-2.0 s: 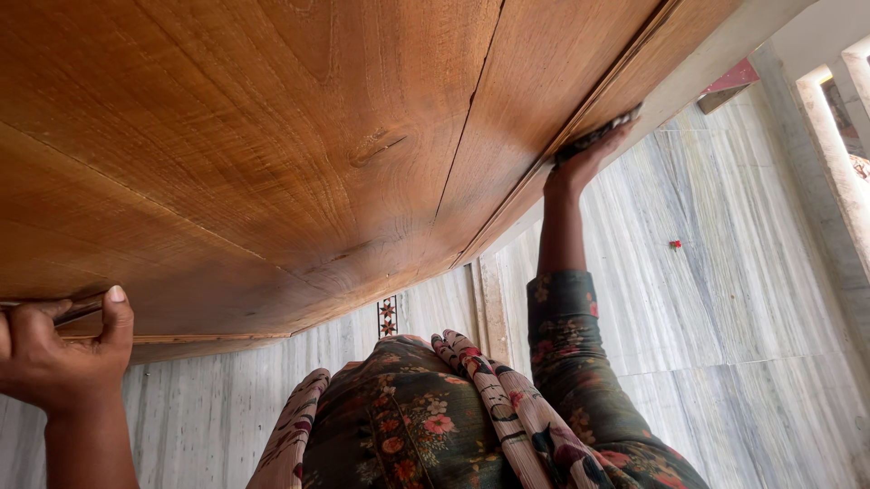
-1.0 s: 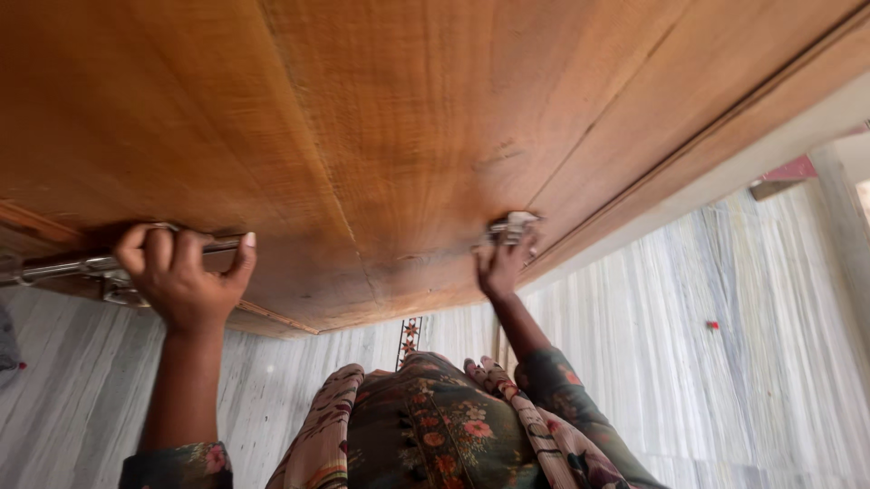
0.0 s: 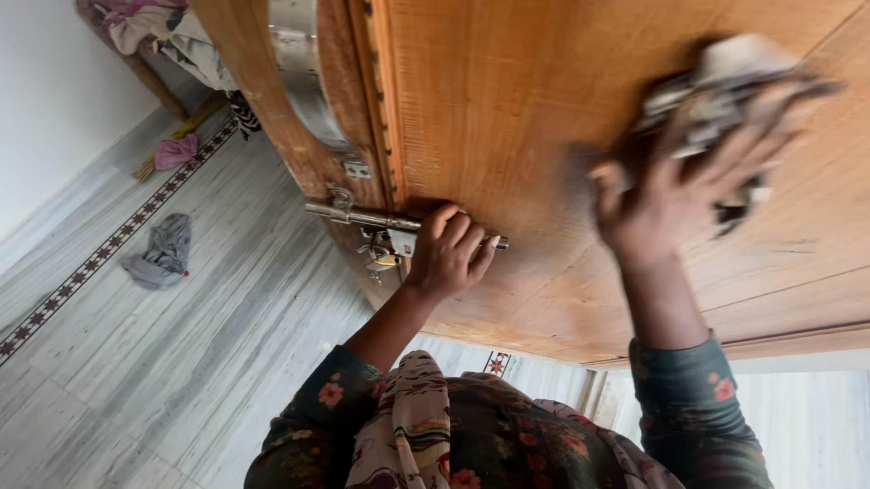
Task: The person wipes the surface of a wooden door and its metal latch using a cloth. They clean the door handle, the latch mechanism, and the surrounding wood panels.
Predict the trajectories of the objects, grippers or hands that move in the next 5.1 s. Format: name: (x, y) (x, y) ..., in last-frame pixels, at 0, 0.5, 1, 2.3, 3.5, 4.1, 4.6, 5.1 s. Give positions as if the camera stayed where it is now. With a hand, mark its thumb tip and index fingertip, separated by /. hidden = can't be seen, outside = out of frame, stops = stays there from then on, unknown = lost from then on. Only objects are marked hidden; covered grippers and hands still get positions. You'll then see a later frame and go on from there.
black-and-white striped cloth: (720, 102) (454, 26) (401, 144) (503, 214) (422, 314) (441, 282) (462, 266) (490, 246)
steel sliding latch bolt: (405, 224) (405, 224) (405, 224) (405, 224) (426, 205) (446, 214) (429, 222) (431, 221)
left hand: (497, 244)/(478, 236) (493, 262)/(482, 237) (497, 278)/(497, 248) (423, 261)/(403, 229) (423, 218)/(423, 194) (416, 223)/(436, 206) (457, 253)/(430, 214) (452, 241)/(427, 217)
right hand: (604, 189)/(677, 136) (407, 129)/(445, 4) (370, 191)/(353, 169) (494, 224)/(474, 211) (416, 276)/(415, 275) (463, 252)/(447, 249) (447, 247)/(439, 240) (483, 258)/(486, 242)

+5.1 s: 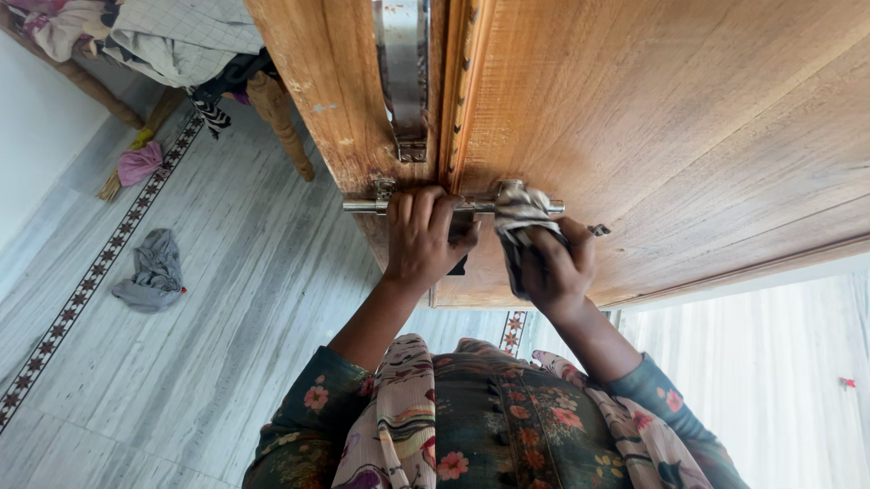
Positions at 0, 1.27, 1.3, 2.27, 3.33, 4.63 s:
black-and-white striped cloth: (522, 224) (752, 170) (701, 170) outside (429, 25) (443, 202)
left hand: (481, 224)/(452, 202) (522, 220)/(511, 195) (522, 219)/(511, 194) (523, 221)/(514, 198) (524, 241)/(516, 204) (531, 210)/(506, 183)
right hand: (514, 237)/(518, 221) (685, 181)/(718, 153) (652, 193)/(685, 161) (849, 128)/outside outside (384, 246)/(348, 221)

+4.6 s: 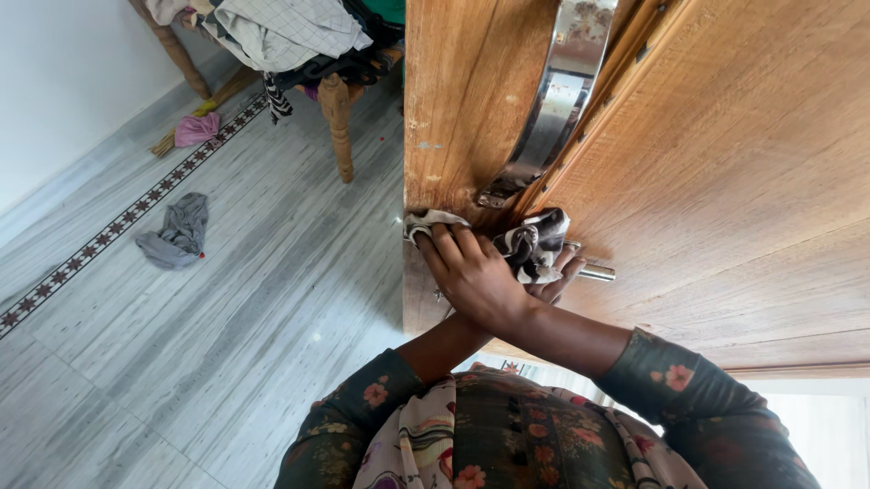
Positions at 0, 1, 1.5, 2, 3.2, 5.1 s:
black-and-white striped cloth: (517, 242) (545, 193) outside outside hidden outside
left hand: (579, 267)/(560, 235) (562, 278)/(565, 254) (580, 277)/(564, 246) (580, 265)/(540, 240) (560, 254)/(520, 234) (562, 263)/(548, 227)
right hand: (447, 265)/(424, 234) (565, 237)/(554, 220) (795, 185)/(861, 131) outside outside outside

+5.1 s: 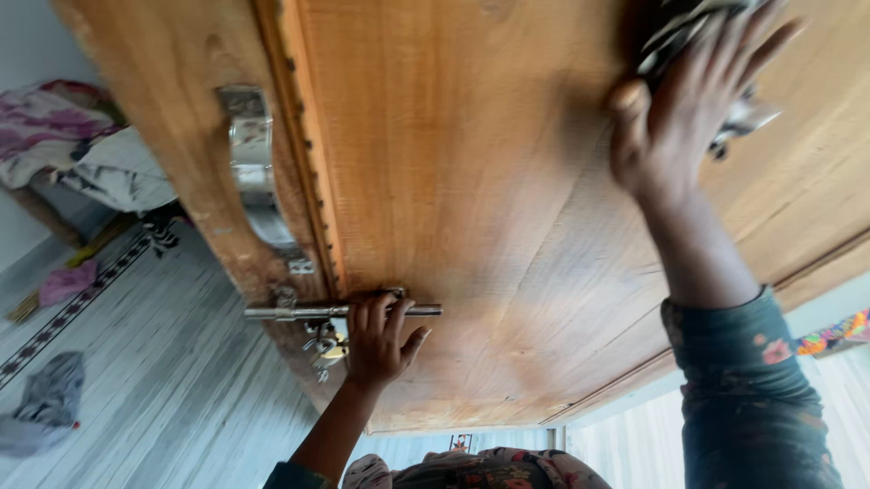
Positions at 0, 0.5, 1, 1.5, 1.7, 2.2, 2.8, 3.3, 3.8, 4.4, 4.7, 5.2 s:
black-and-white striped cloth: (700, 48) (393, 141) (317, 178) (243, 213) (317, 302) (345, 329) (321, 362) (342, 356) (360, 351) (334, 383) (371, 402) (387, 418)
steel sliding latch bolt: (343, 311) (343, 311) (343, 311) (343, 311) (343, 311) (343, 311) (343, 311) (343, 311) (343, 311) (343, 311) (343, 311) (346, 329)
left hand: (427, 329)/(406, 300) (432, 340)/(410, 302) (440, 351)/(421, 301) (449, 347)/(425, 306) (445, 351)/(434, 315) (375, 444)/(370, 434) (248, 259)/(294, 258) (238, 287)/(281, 278) (228, 289)/(279, 275) (229, 290)/(275, 281) (226, 290)/(272, 285) (233, 289)/(279, 281)
right hand: (623, 90)/outside (352, 246)/(361, 136) (126, 211)/(109, 68) (223, 306)/(187, 222) (302, 371)/(277, 322) (339, 361)/(313, 342) (348, 390)/(337, 383) (334, 382)/(316, 357) (318, 399)/(309, 380) (349, 399)/(345, 363) (392, 383)/(378, 367) (388, 363)/(378, 356)

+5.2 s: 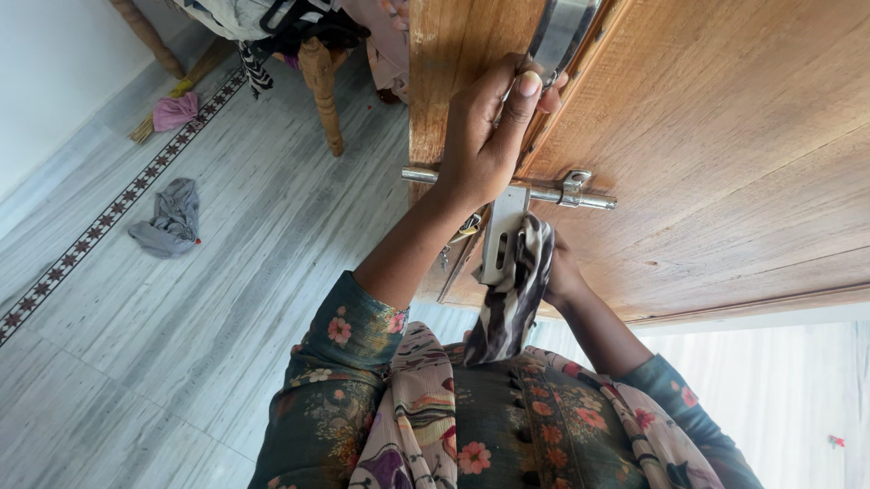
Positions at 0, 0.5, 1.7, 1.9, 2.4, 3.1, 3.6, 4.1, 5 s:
black-and-white striped cloth: (517, 288) (476, 243) (474, 246) (467, 259) (487, 262) (529, 241) (397, 215) (434, 270) (648, 219)
steel sliding latch bolt: (514, 189) (486, 185) (483, 189) (482, 190) (507, 195) (515, 185) stops
left hand: (531, 83)/(550, 94) (530, 86)/(545, 98) (530, 87)/(545, 95) (530, 92)/(546, 95) (533, 93)/(547, 100) (547, 98)/(559, 103) (544, 104)/(552, 114) (503, 104)/(514, 104) unknown
right hand: (530, 237)/(517, 228) (482, 235)/(483, 216) (485, 235)/(486, 213) (483, 232)/(479, 216) (498, 259)/(499, 242) (512, 262)/(511, 241) (424, 253)/(406, 234) (439, 265)/(421, 250) (638, 238)/(665, 216)

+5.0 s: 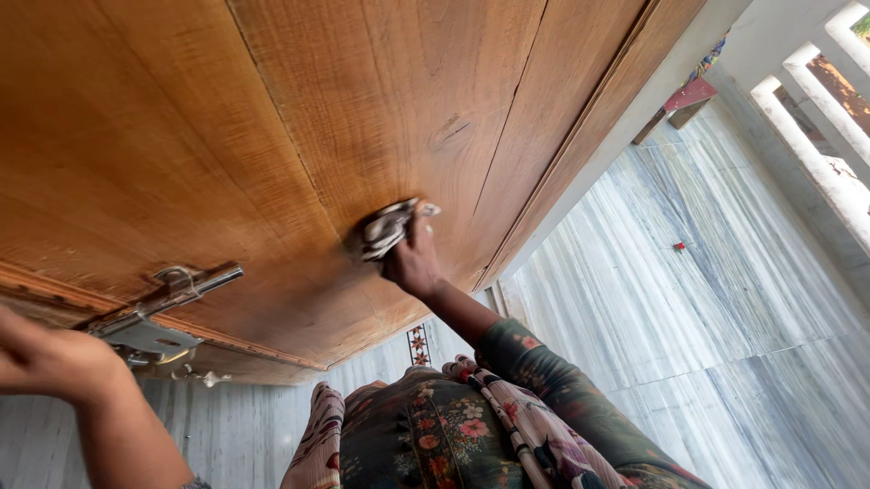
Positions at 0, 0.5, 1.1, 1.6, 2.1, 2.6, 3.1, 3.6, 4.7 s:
black-and-white striped cloth: (389, 228) (519, 203) (540, 239) (528, 140) (526, 209) (580, 178) (494, 215) (435, 256) (429, 199)
right hand: (397, 248)/(398, 218) (556, 164)/(574, 144) (554, 219)/(545, 214) (493, 160)/(524, 132) (558, 182)/(553, 186) (597, 154)/(580, 151) (507, 199)/(501, 195) (436, 239)/(441, 244) (387, 212)/(398, 200)

